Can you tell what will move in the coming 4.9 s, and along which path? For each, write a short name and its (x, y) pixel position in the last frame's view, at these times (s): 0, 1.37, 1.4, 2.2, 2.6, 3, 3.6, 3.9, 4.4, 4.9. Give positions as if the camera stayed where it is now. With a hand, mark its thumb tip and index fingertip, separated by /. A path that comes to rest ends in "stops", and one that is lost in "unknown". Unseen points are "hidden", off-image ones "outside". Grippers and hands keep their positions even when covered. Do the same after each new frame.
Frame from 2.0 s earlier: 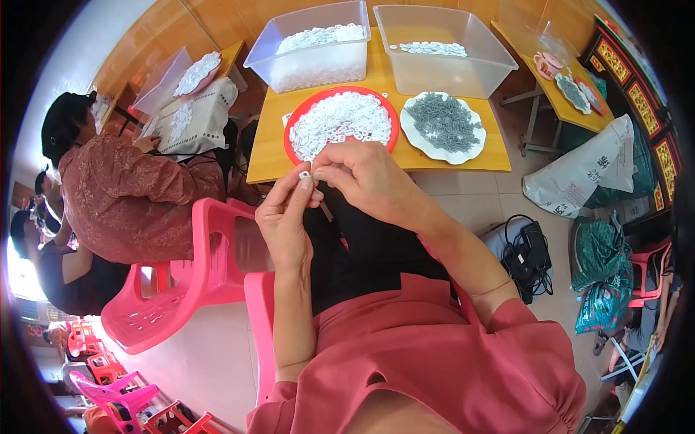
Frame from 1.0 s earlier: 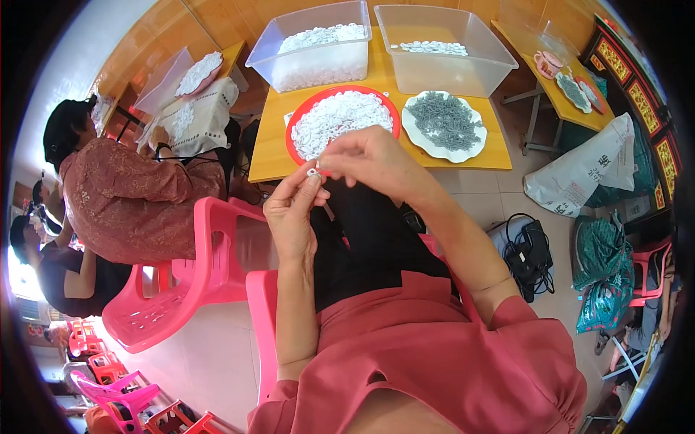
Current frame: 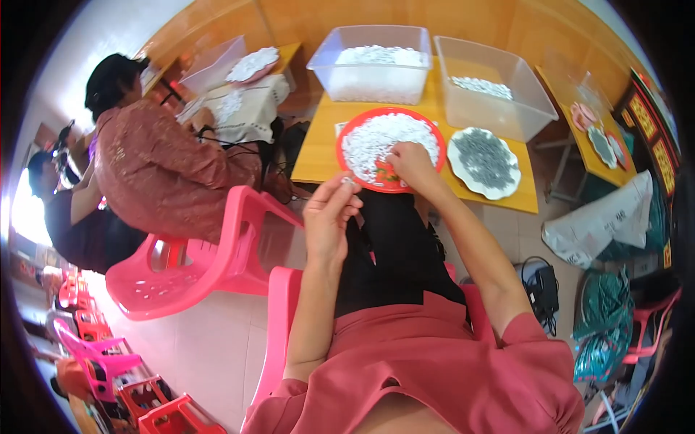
small white plastic piece: (347, 181) (351, 187) (351, 187) (338, 186) (356, 187) (363, 188) (363, 190) (365, 190) (366, 195) (379, 200)
small white plastic shell: hidden (368, 175) (369, 174) (365, 190) (377, 185) (376, 181) (377, 182) (376, 185) (375, 188) (383, 194)
left hand: (349, 196)/(350, 182) (349, 202)/(353, 183) (350, 202)/(352, 183) (342, 199)/(338, 184) (357, 200)/(355, 187) (363, 201)/(361, 185) (364, 203)/(360, 187) (368, 203)/(362, 186) (374, 206)/(359, 181) (383, 211)/(368, 186)
right hand: (394, 166)/(395, 164) (379, 186)/(370, 189) (380, 184)/(372, 188) (377, 197)/(371, 198) (384, 185)/(375, 180) (385, 186)/(375, 175) (386, 187)/(377, 177) (387, 191)/(379, 184) (385, 196)/(376, 187) (389, 198)/(381, 193)

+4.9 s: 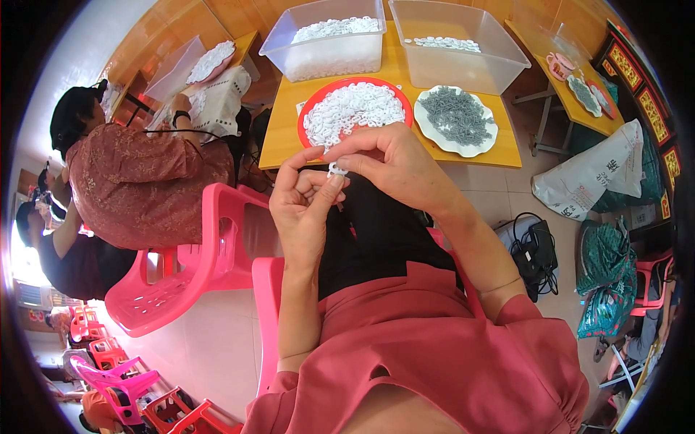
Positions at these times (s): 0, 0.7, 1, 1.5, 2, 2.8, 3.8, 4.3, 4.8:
small white plastic piece: (335, 174) (326, 172) (329, 182) (325, 177) (314, 172) (318, 178) (315, 172) (315, 165) hidden
small white plastic shell: (337, 167) (330, 163) (329, 174) (324, 170) (312, 168) (315, 173) (315, 171) (315, 163) hidden
left hand: (340, 186)/(321, 160) (331, 186)/(321, 159) (334, 191)/(336, 167) (326, 186)/(329, 166) (303, 184)/(311, 164) (298, 187)/(319, 167) (303, 180)/(314, 169) (320, 183)/(308, 161) (305, 201)/(324, 196)
right hand: (344, 171)/(335, 167) (341, 173)/(341, 181) (344, 181)/(348, 195) (339, 176)/(338, 191) (323, 197)/(337, 186) (326, 197)/(336, 185) (321, 187)/(326, 188) (326, 164)/(325, 182) (396, 29)/(367, 34)

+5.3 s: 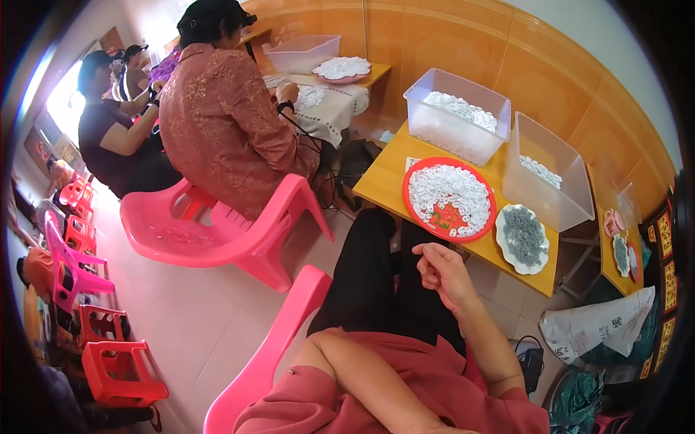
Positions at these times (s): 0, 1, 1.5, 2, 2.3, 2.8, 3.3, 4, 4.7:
left hand: (515, 412)/outside (550, 392)/(551, 424) (513, 316)/(495, 347) (469, 291)/(469, 304) (465, 291)/(467, 301) (463, 290)/(465, 302) (462, 289)/(463, 300) (448, 265)/(452, 274) (458, 226)/(459, 219)
right hand: (430, 256)/(418, 262) (430, 262)/(422, 267) (445, 217)/(441, 208) (478, 210)/(475, 205) (477, 232)/(480, 227) (470, 219)/(470, 217) (470, 217)/(468, 217) (471, 216)/(470, 217) (469, 212)/(472, 208)

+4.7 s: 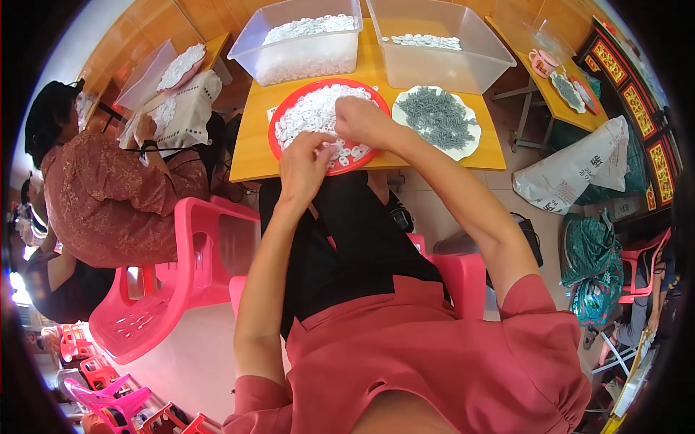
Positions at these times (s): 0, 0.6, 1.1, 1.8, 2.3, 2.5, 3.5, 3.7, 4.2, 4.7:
left hand: (335, 158)/(333, 150) (333, 151)/(332, 147) (338, 152)/(334, 145) (300, 192)/(300, 179) (292, 201)/(290, 186) (290, 202)/(289, 187) (297, 201)/(295, 187) (295, 201)/(293, 187) (297, 203)/(296, 188) (302, 201)/(298, 190)
right hand: (344, 133)/(347, 126) (366, 113)/(363, 105) (365, 112)/(361, 105) (320, 176)/(307, 162) (313, 190)/(298, 170) stops

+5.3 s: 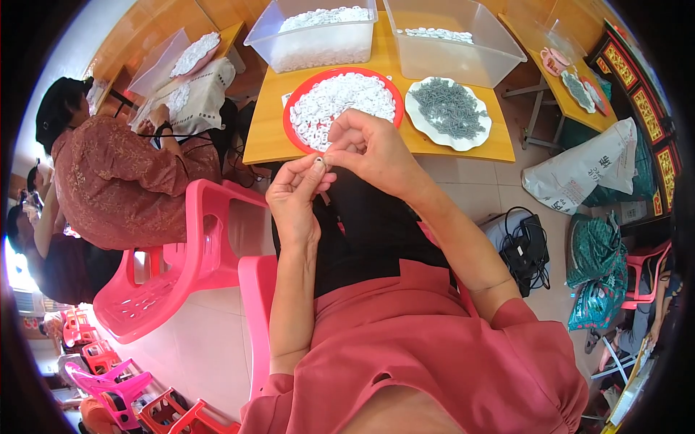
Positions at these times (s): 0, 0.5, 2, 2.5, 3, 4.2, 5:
small white plastic piece: (319, 161) (291, 158) (297, 158) (294, 159) (302, 161) (314, 163) (321, 172)
small white plastic shell: hidden hidden (308, 154) (316, 148) (315, 153) (315, 157) (319, 167)
tiny gray metal spring: (324, 159) (295, 159) (301, 160) (298, 161) (306, 162) hidden hidden
left hand: (320, 173)/(317, 164) (290, 171)/(286, 163) (291, 174)/(296, 162) (290, 174)/(290, 164) (303, 175)/(299, 165) (315, 174)/(309, 171) (317, 183)/(328, 160)
right hand: (334, 164)/(336, 149) (346, 147)/(349, 140) (323, 166)/(315, 170) (328, 145)/(318, 151) (325, 159)/(313, 149) (327, 165)/(317, 156) (333, 171)/(334, 150)

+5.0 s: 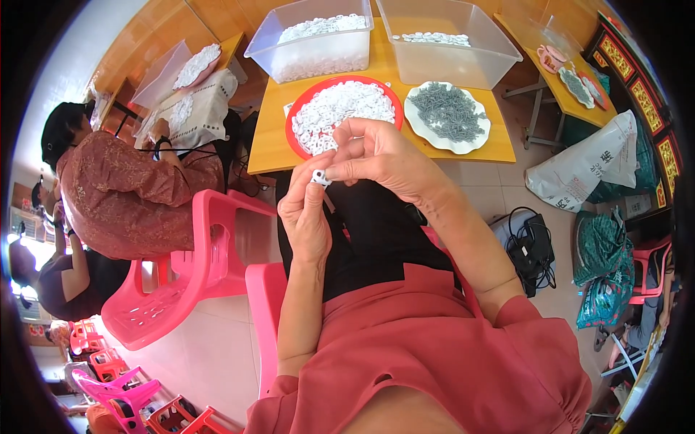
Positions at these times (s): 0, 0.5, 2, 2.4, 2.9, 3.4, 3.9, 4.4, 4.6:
small white plastic piece: (321, 181) (310, 175) (304, 188) (296, 176) (290, 184) (301, 161) hidden hidden hidden
small white plastic shell: (319, 176) (307, 170) (301, 183) (293, 172) (289, 183) (301, 160) hidden hidden hidden
left hand: (318, 191)/(328, 169) (302, 187)/(313, 168) (281, 198)/(313, 169) (279, 187)/(304, 163) (286, 193)/(298, 169) (277, 189)/(289, 155) (296, 179)/(307, 174) (334, 213)/(332, 214) (335, 214)/(333, 214)
right hand: (332, 180)/(333, 159) (319, 175)/(315, 193) (310, 208)/(313, 178) (307, 198)/(307, 175) (308, 186)/(307, 211) (311, 167)/(302, 181) (320, 161)/(279, 184) outside outside

